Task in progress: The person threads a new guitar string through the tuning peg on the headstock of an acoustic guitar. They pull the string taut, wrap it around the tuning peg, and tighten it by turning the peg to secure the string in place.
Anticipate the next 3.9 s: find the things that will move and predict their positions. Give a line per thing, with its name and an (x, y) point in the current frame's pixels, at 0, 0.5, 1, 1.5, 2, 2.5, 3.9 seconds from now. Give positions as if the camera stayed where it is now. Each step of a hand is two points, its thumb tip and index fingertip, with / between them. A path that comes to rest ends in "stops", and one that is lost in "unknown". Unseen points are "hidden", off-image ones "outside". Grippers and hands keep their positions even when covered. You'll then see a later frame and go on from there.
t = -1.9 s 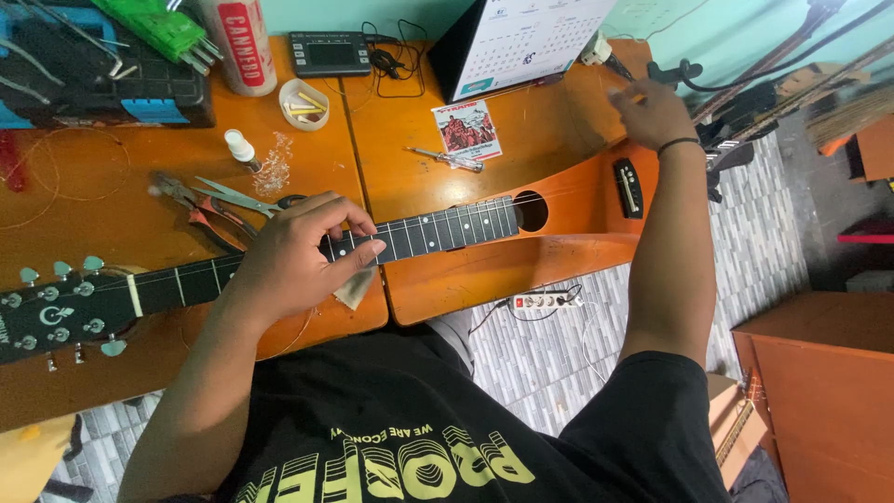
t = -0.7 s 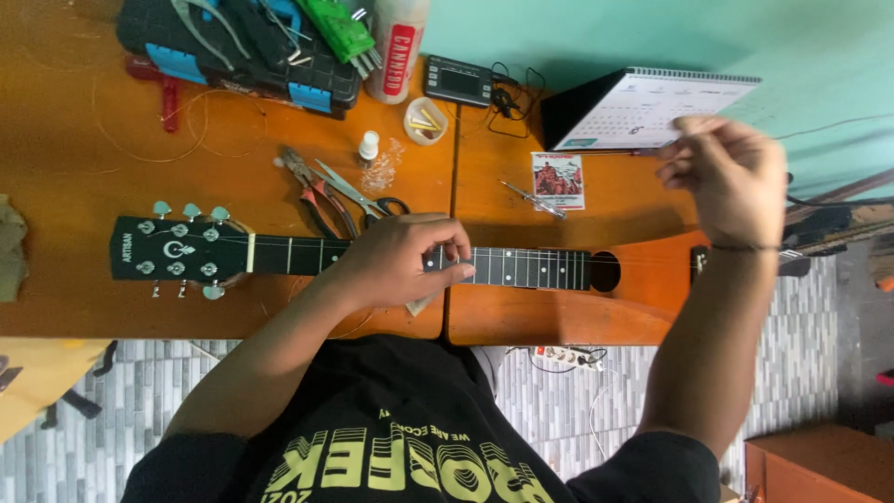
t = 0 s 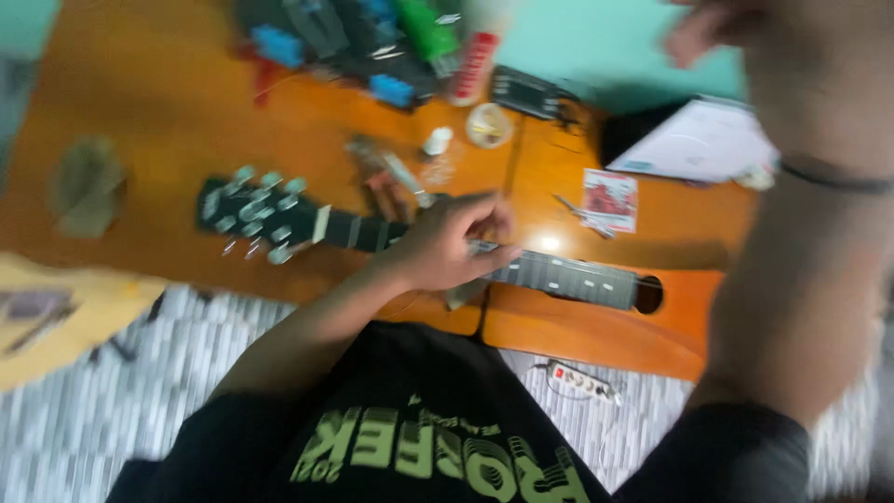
thin guitar string with pink bead: hidden (541, 145) (639, 200) (603, 171) (601, 168) (611, 162) (745, 226)
left hand: (518, 250)/(499, 238) (528, 164)/(574, 106) (611, 169)/(596, 180) (585, 153)/(579, 163) (565, 146)/(555, 161) (529, 110)/(534, 119) (720, 233)/(673, 195)
right hand: (726, 39)/(693, 42) (536, 180)/(528, 181) (675, 216)/(663, 244) (654, 199)/(653, 173) (659, 180)/(668, 184) (689, 189)/(672, 173) (787, 238)/(808, 221)

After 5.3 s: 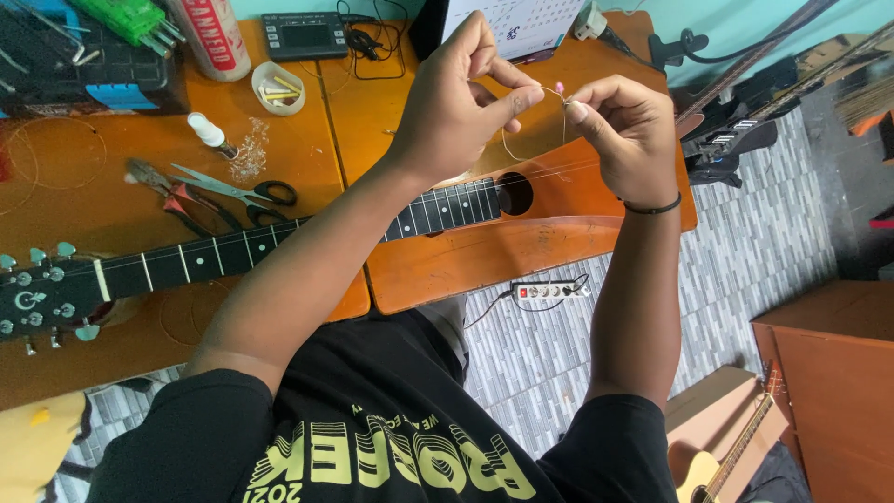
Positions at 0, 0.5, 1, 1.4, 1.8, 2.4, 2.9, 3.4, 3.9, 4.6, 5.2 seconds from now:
thin guitar string with pink bead: (556, 92) (545, 89) (547, 106) (542, 124) (547, 124) (550, 127) (553, 124) (551, 121) (546, 111) stops
left hand: (539, 87)/(483, 76) (531, 83)/(469, 75) (534, 94)/(484, 79) (541, 102)/(490, 90) (545, 105)/(490, 92) (568, 153)/(497, 93) (559, 130)/(501, 104) (544, 126)/(489, 100) (541, 101)/(484, 90) (537, 99)/(482, 87) (545, 97)/(484, 91)
right hand: (570, 106)/(571, 111) (588, 95)/(586, 103) (568, 106)/(567, 119) (564, 111)/(560, 126) (567, 114)/(566, 129) (568, 109)/(563, 125) (572, 114)/(567, 127) (572, 105)/(573, 123) (578, 124)/(599, 104) (569, 134)/(571, 121) (567, 137)/(554, 130)

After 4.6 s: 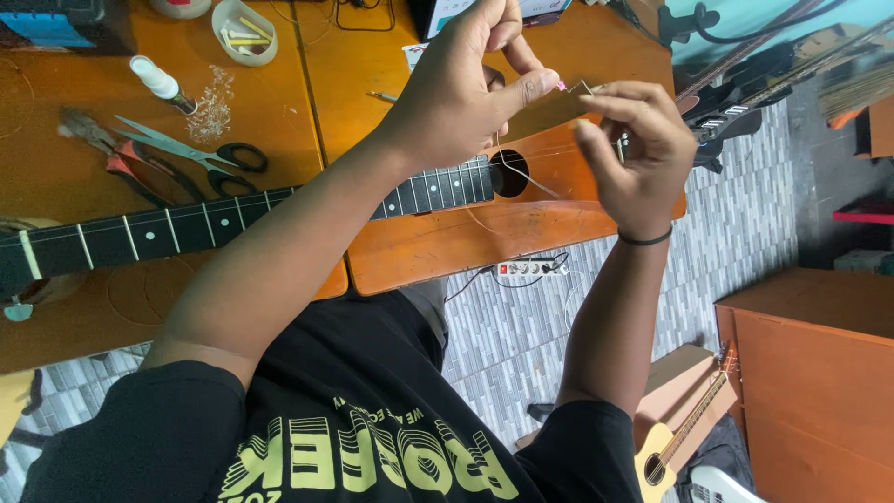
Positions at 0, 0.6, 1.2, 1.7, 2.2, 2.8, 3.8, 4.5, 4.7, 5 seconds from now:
thin guitar string with pink bead: (562, 87) (569, 88) (566, 93) (560, 93) (583, 134) (622, 165) (619, 179) (607, 176) (612, 181) (613, 185)
left hand: (555, 74)/(495, 56) (566, 73)/(497, 60) (569, 102)/(497, 90) (557, 106)/(487, 108) (572, 138)/(508, 113) (614, 168)/(559, 125) (609, 177)/(572, 136) (602, 173)/(566, 131) stops
right hand: (581, 115)/(585, 101) (580, 119)/(566, 110) (602, 111)/(592, 115) (594, 113)/(578, 126) (598, 164)/(586, 174) (628, 185)/(608, 189) (614, 201)/(600, 202) (609, 192)/(589, 208) (613, 198)/(594, 208) (605, 201)/(596, 212)

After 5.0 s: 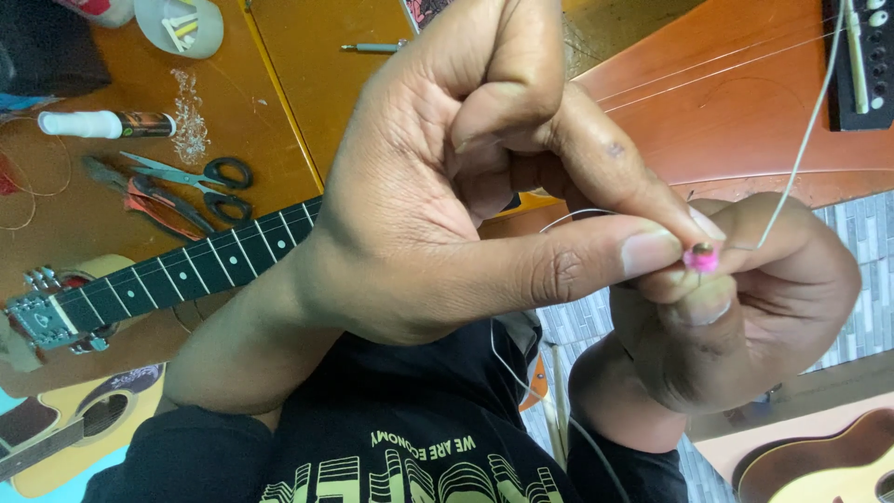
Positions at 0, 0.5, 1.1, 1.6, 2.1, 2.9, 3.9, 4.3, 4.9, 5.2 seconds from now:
thin guitar string with pink bead: (701, 257) (717, 255) (661, 227) (630, 200) (557, 135) (431, 87) outside outside hidden hidden
left hand: (636, 248)/(501, 151) (642, 222)/(513, 121) (605, 228)/(476, 127) (585, 217)/(455, 95) (465, 188)/(290, 198) unknown
right hand: (694, 272)/(689, 272) (690, 270)/(675, 276) (657, 260)/(647, 259) (620, 259)/(608, 264) (614, 172)/(601, 178) (627, 94)/outside unknown

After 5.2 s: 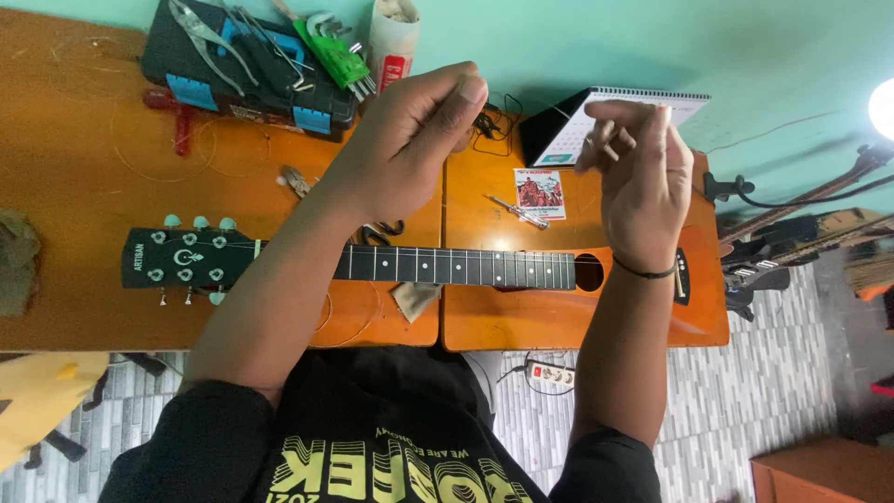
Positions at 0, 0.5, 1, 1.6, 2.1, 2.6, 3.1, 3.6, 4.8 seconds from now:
thin guitar string with pink bead: (552, 106) (548, 114) (526, 147) (535, 144) (525, 148) (525, 149) (538, 121) (540, 92) (523, 53)
left hand: (475, 98)/(455, 140) (500, 91)/(481, 73) (529, 149)/(510, 132) (498, 116)/(540, 115) (517, 131)/(486, 134) (523, 136)/(488, 150) (480, 91)/(464, 92) (439, 81)/(448, 79) (463, 76)/(469, 103)
right hand: (662, 114)/(593, 116) (567, 114)/(535, 187) (548, 124)/(527, 209) (568, 109)/(553, 188) (559, 116)/(548, 192) (563, 125)/(550, 198) (596, 144)/(620, 143) (720, 148)/(700, 188) (601, 152)/(606, 135)

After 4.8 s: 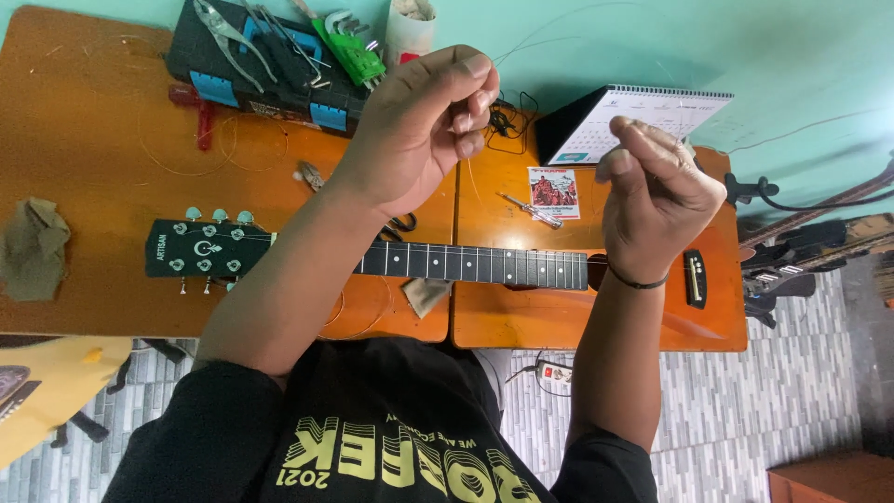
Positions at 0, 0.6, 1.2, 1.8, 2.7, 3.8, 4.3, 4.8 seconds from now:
thin guitar string with pink bead: (538, 49) (544, 82) (573, 108) (596, 181) (624, 162) (598, 180) (598, 164) (581, 150)
left hand: (477, 71)/(482, 99) (413, 30)/(410, 59) outside (517, 177)/(524, 177) (506, 158)/(507, 150) (527, 187)/(535, 184) (530, 154)/(535, 154) (522, 124)/(532, 160)
right hand: (616, 149)/(622, 132) (658, 177)/(663, 172) (782, 178)/(761, 189) (693, 183)/(671, 189) (677, 186)/(667, 195) (670, 173)/(647, 187) (659, 181)/(659, 205) (632, 167)/(647, 168)

